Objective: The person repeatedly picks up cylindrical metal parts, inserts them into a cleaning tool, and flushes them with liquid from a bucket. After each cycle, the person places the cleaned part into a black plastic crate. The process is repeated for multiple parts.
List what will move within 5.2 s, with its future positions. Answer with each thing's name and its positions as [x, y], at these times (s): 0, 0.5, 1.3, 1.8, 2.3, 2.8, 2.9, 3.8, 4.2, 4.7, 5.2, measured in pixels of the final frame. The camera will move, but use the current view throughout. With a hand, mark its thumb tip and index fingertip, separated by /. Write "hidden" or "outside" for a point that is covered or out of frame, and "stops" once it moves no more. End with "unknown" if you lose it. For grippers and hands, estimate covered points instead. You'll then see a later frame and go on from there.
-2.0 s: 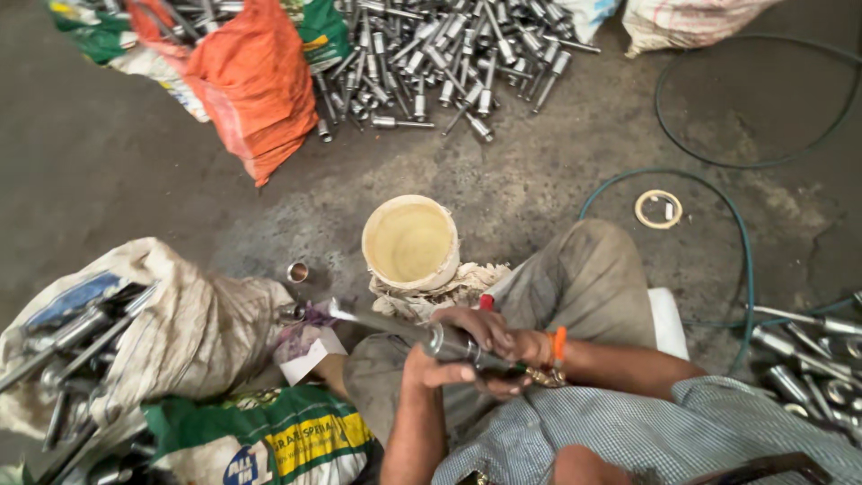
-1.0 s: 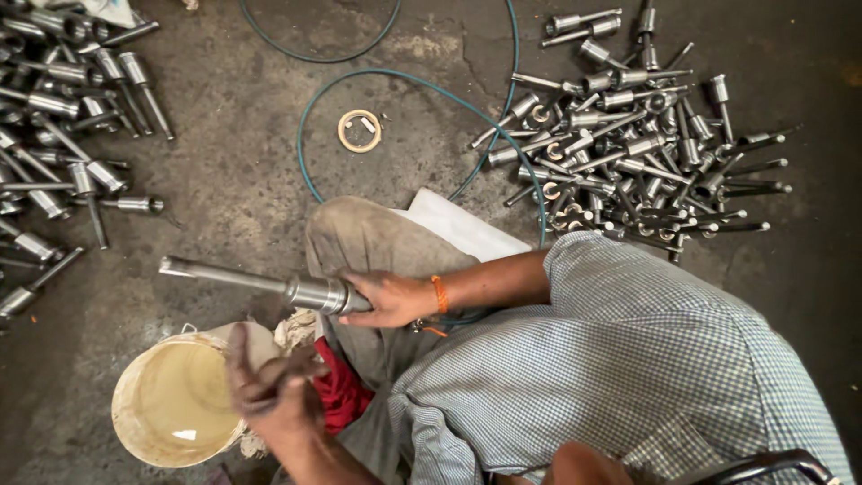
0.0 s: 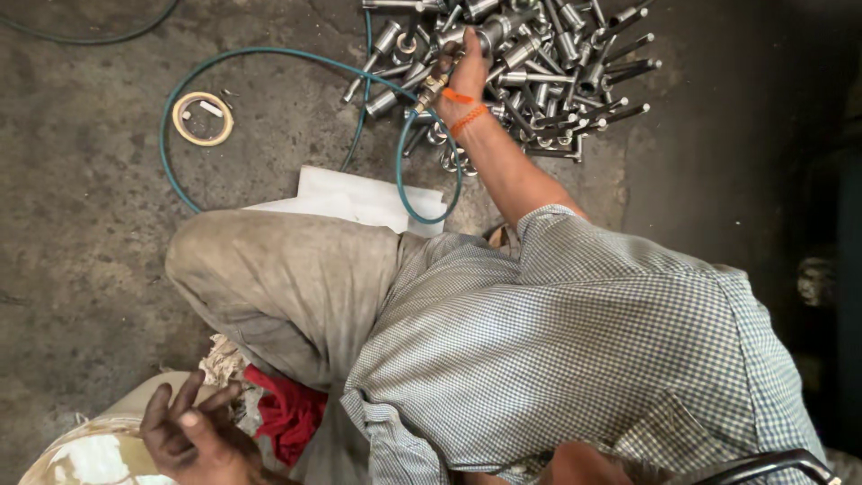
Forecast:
steel cylindrical part with long stem: hidden hidden hidden outside outside outside outside outside outside [26, 289] [36, 296]
steel nozzle tool with orange valve and hose: [462, 47] [277, 147] [136, 278] [138, 344] outside outside outside [201, 469] [234, 442] [142, 323] [156, 282]
left hand: [191, 415]/[173, 396] outside outside outside outside outside outside outside outside [299, 342]/[271, 349] [228, 329]/[206, 317]
right hand: [468, 8]/[460, 26] [267, 137]/[284, 163] [107, 288]/[131, 283] [132, 353]/[161, 343] outside outside outside outside [261, 447]/[230, 454] [157, 328]/[171, 312] [188, 308]/[190, 293]

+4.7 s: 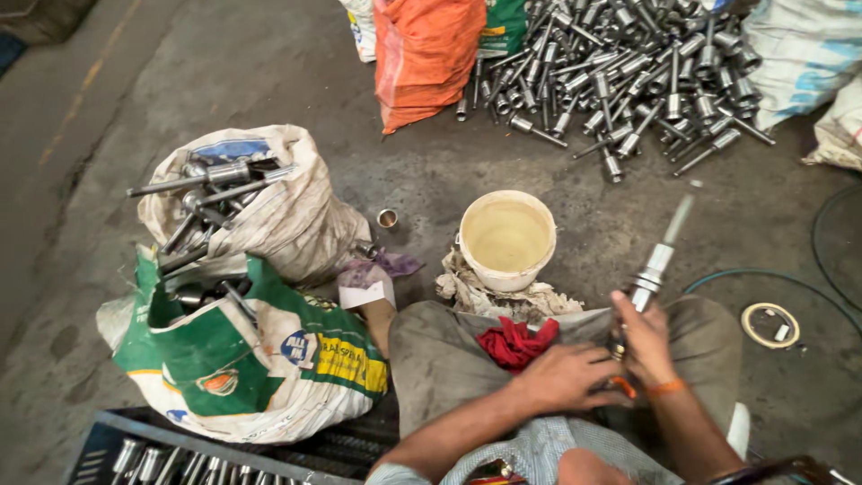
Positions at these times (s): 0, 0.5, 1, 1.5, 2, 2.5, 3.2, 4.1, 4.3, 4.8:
steel cylindrical part with long stem: [667, 242] [670, 249] [572, 292] [542, 290] [525, 285] [520, 278] [520, 272] [517, 255] [510, 250] [507, 257]
steel nozzle tool with orange valve and hose: [641, 296] [670, 309] [603, 359] [581, 341] [566, 328] [560, 318] [565, 306] [568, 278] [557, 269] [551, 268]
left hand: [621, 404]/[618, 380] [627, 347]/[624, 329] [593, 332]/[610, 349] [573, 316]/[599, 315] [553, 303]/[587, 311] [544, 292]/[584, 301] [532, 275]/[582, 280] [540, 275]/[575, 276] [529, 268]/[567, 269] [523, 266]/[559, 262]
right hand: [616, 297]/[625, 306] [644, 323]/[652, 325] [626, 376]/[608, 369] [596, 394]/[590, 339] [584, 379]/[574, 323] [577, 372]/[565, 316] [582, 345]/[582, 311] [585, 275]/[577, 273] [570, 268]/[566, 264] [565, 262]/[561, 263]

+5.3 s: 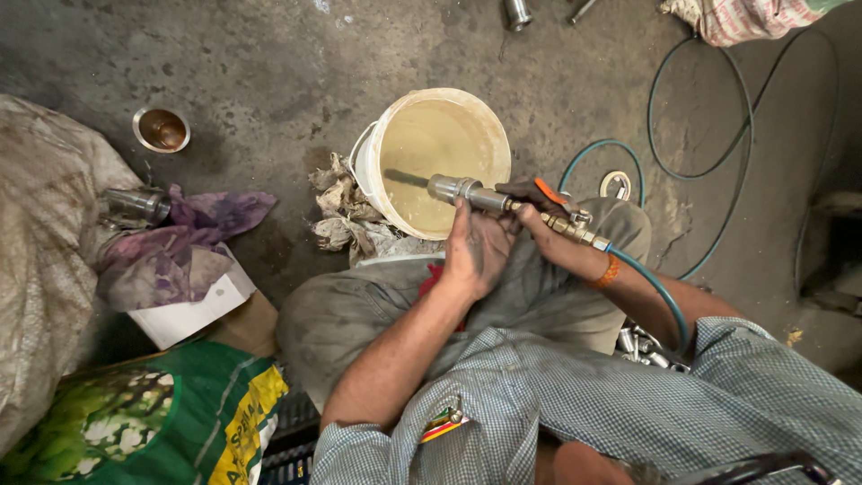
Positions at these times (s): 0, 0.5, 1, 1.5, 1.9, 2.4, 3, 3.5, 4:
steel cylindrical part with long stem: [430, 185] [434, 179] [449, 186] [499, 317] [426, 223] [453, 201] [497, 185] [517, 146] hidden
steel nozzle tool with orange valve and hose: [490, 199] [500, 212] [500, 256] [550, 348] [456, 257] [469, 245] [509, 253] [591, 177] [568, 166]
left hand: [458, 194]/[513, 182] [460, 204]/[508, 199] [471, 230]/[501, 233] [578, 383]/[568, 295] [474, 263]/[441, 216] [510, 252]/[450, 190] [548, 209]/[519, 176] [536, 150]/[519, 138] outside
right hand: [517, 206]/[498, 191] [529, 237]/[524, 203] [545, 294]/[568, 284] [533, 370]/[503, 365] [452, 278]/[452, 228] [463, 267]/[466, 218] [503, 277]/[499, 235] [574, 179]/[578, 165] [550, 167]/[558, 157]

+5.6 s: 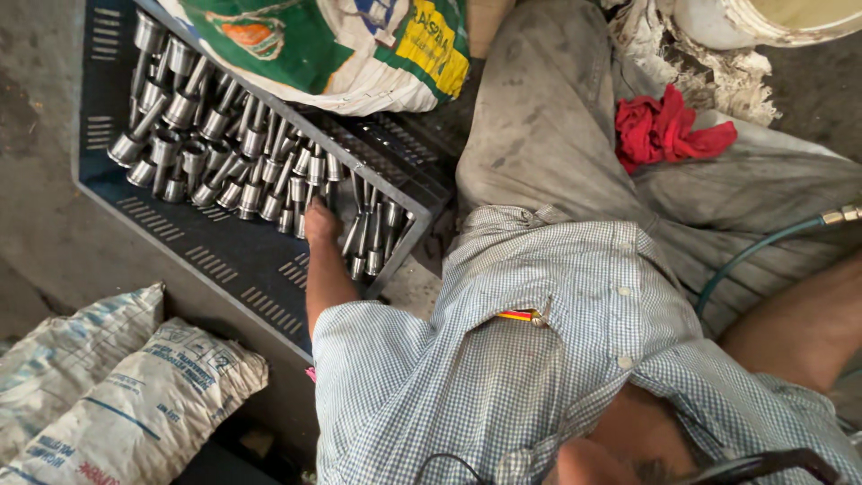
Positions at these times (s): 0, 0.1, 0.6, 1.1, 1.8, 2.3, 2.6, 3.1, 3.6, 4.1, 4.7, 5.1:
steel cylindrical part with long stem: hidden hidden [192, 225] [573, 71] [602, 74] [610, 71] [642, 85] [638, 74] outside outside [840, 125] [805, 67]
steel nozzle tool with orange valve and hose: hidden hidden [833, 133] [644, 159] [655, 166] [652, 163] [651, 167] [659, 166] [861, 102] outside [761, 235] [766, 188]
left hand: [340, 208]/[319, 188] [344, 215]/[321, 195] [223, 216]/[205, 202] [590, 105]/[576, 63] outside/[507, 2] outside [632, 13]/outside [617, 2]/outside [718, 270]/[759, 247] [786, 177]/[767, 152] [834, 215]/[831, 238] [812, 169]/[827, 177]

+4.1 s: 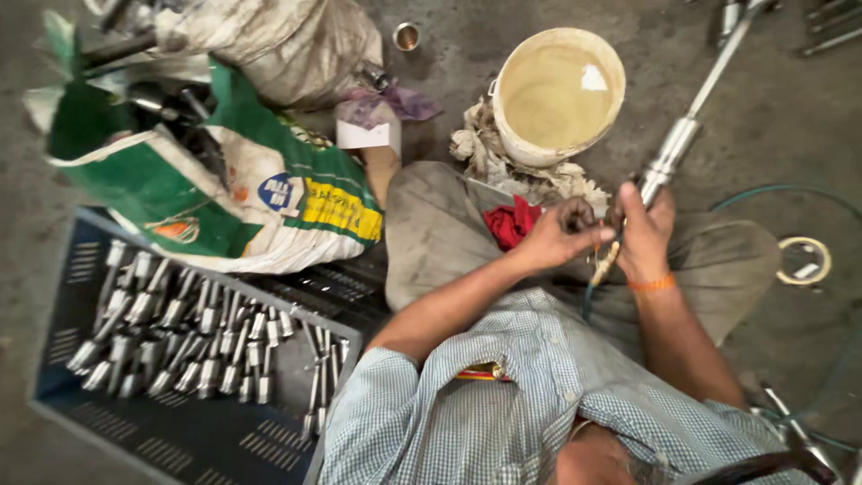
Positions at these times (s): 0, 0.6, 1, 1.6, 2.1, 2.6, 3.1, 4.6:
steel cylindrical part with long stem: [696, 108] [621, 196] [583, 169] [566, 158] [563, 149] [567, 149] [572, 151] [560, 118]
steel nozzle tool with orange valve and hose: [653, 186] [618, 281] [600, 247] [591, 224] [593, 216] [604, 211] [618, 207] [612, 160]
left hand: [608, 236]/[592, 224] [632, 251]/[648, 268] [610, 226]/[626, 229] [595, 196]/[618, 207] [586, 180]/[621, 202] [581, 170]/[624, 197] [592, 192]/[620, 205] [574, 149]/[618, 152]
right hand: [627, 188]/[633, 194] [621, 293]/[617, 274] [589, 297]/[601, 254] [589, 278]/[597, 231] [584, 274]/[601, 220] [610, 270]/[621, 218] [640, 216]/[628, 193] [657, 175]/[629, 164]

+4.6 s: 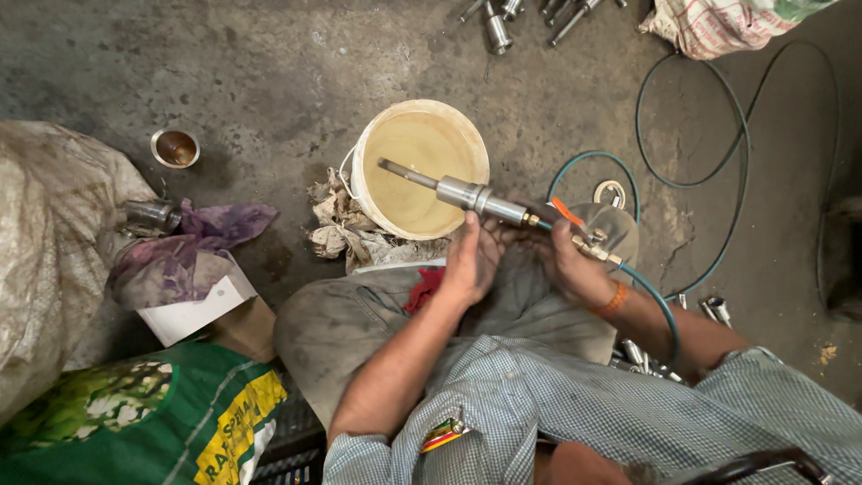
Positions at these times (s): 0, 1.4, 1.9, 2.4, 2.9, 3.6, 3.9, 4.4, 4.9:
steel cylindrical part with long stem: [434, 185] [411, 175] [425, 172] [426, 189] [473, 290] [414, 244] [425, 196] [461, 215] [530, 120]
steel nozzle tool with orange valve and hose: [505, 210] [468, 192] [485, 202] [482, 254] [526, 329] [458, 275] [474, 248] [490, 256] [498, 242]
left hand: [467, 213]/[497, 194] [439, 195]/[470, 180] [445, 202]/[482, 190] [451, 221]/[471, 225] [563, 365]/[560, 302] [478, 278]/[429, 208] [398, 236]/[360, 211] [472, 178]/[449, 159] [536, 105]/[526, 102]
right hand: [564, 222]/[516, 205] [504, 195]/[480, 184] [522, 222]/[517, 219] [546, 300]/[562, 286] [515, 335]/[475, 337] [459, 297]/[452, 250] [464, 267]/[461, 223] [486, 277]/[484, 238] [499, 270]/[479, 229]

